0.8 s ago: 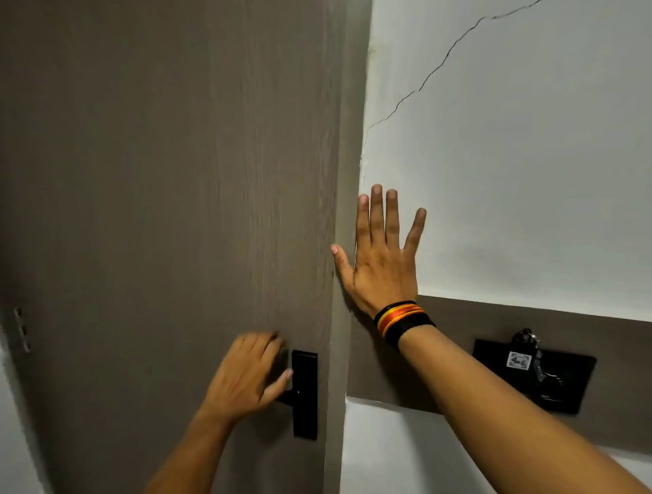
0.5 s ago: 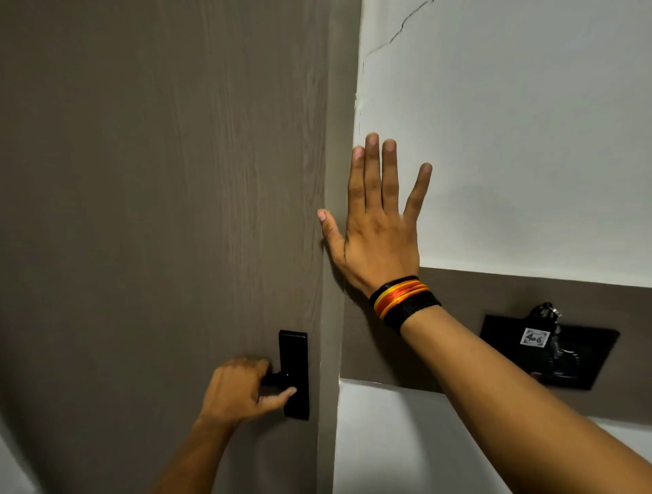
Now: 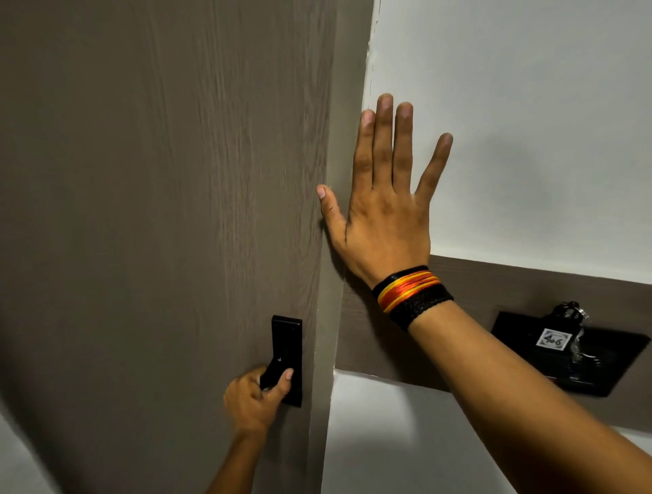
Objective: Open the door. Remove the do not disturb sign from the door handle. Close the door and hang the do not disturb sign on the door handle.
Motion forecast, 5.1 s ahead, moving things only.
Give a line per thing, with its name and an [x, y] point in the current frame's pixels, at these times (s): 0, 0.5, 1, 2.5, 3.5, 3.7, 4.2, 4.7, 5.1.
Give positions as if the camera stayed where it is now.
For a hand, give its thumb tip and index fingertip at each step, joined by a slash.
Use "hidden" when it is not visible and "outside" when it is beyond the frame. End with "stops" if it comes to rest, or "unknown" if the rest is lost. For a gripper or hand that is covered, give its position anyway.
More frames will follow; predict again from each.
brown wooden door with black handle: [168, 224] [130, 218] [74, 230] outside [56, 281] [84, 274] [157, 248] [162, 247] [164, 249]
white do not disturb sign: hidden hidden hidden outside outside outside outside outside [401, 472]
left hand: [290, 365]/[273, 395] [275, 406]/[260, 435] [228, 471]/[160, 471] outside outside [238, 456]/[181, 480] [283, 377]/[254, 391] [289, 357]/[265, 384] [299, 358]/[263, 385]
right hand: [323, 181]/[376, 112] [344, 185]/[373, 122] [336, 394]/[325, 392] [55, 493]/outside [371, 433]/[345, 428] [382, 450]/[380, 433] [397, 407]/[414, 420] [404, 385]/[415, 398] [383, 379]/[394, 391]

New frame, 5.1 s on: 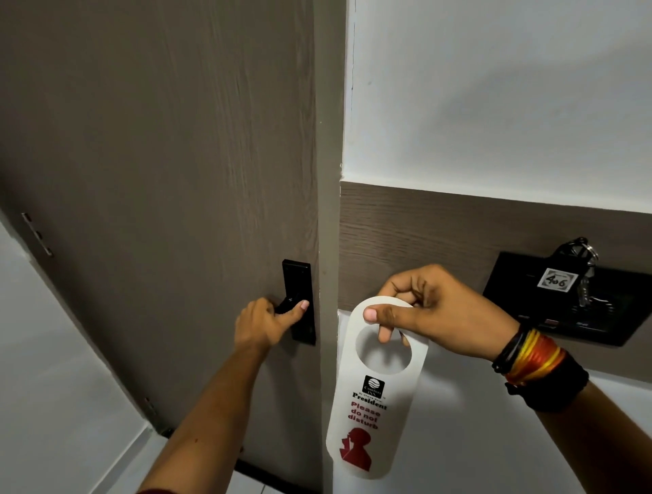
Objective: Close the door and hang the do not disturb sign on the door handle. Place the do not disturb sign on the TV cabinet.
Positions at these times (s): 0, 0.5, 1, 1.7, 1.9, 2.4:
brown wooden door with black handle: [178, 194] [166, 202] [77, 215] [77, 215] hidden hidden
white do not disturb sign: [375, 389] [351, 411] [349, 370] outside outside outside
left hand: [308, 301]/[276, 322] [306, 307]/[264, 312] [305, 366]/[321, 369] outside outside outside
right hand: [365, 309]/[377, 322] [354, 323]/[358, 337] [350, 254]/[353, 259] outside outside outside

